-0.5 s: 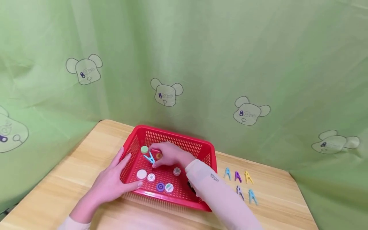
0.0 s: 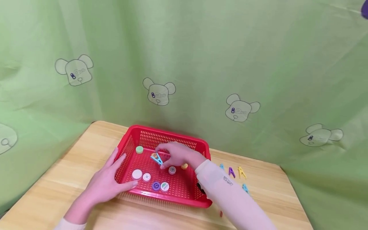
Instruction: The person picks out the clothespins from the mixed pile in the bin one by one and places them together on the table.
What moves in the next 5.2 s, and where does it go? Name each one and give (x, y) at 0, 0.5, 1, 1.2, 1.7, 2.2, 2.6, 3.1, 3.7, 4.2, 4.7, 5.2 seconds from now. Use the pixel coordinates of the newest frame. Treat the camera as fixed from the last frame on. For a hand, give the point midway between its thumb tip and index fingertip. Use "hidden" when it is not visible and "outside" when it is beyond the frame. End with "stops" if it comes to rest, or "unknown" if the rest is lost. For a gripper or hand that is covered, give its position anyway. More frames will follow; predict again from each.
light blue clothespin: (157, 158) (165, 157) (175, 160) (181, 161) (192, 164) (205, 167) (212, 171) (225, 183) (236, 201) (238, 207) stops
right hand: (166, 159) (174, 158) (185, 161) (191, 162) (202, 165) (215, 168) (223, 172) (236, 184) (246, 202) (247, 207) stops

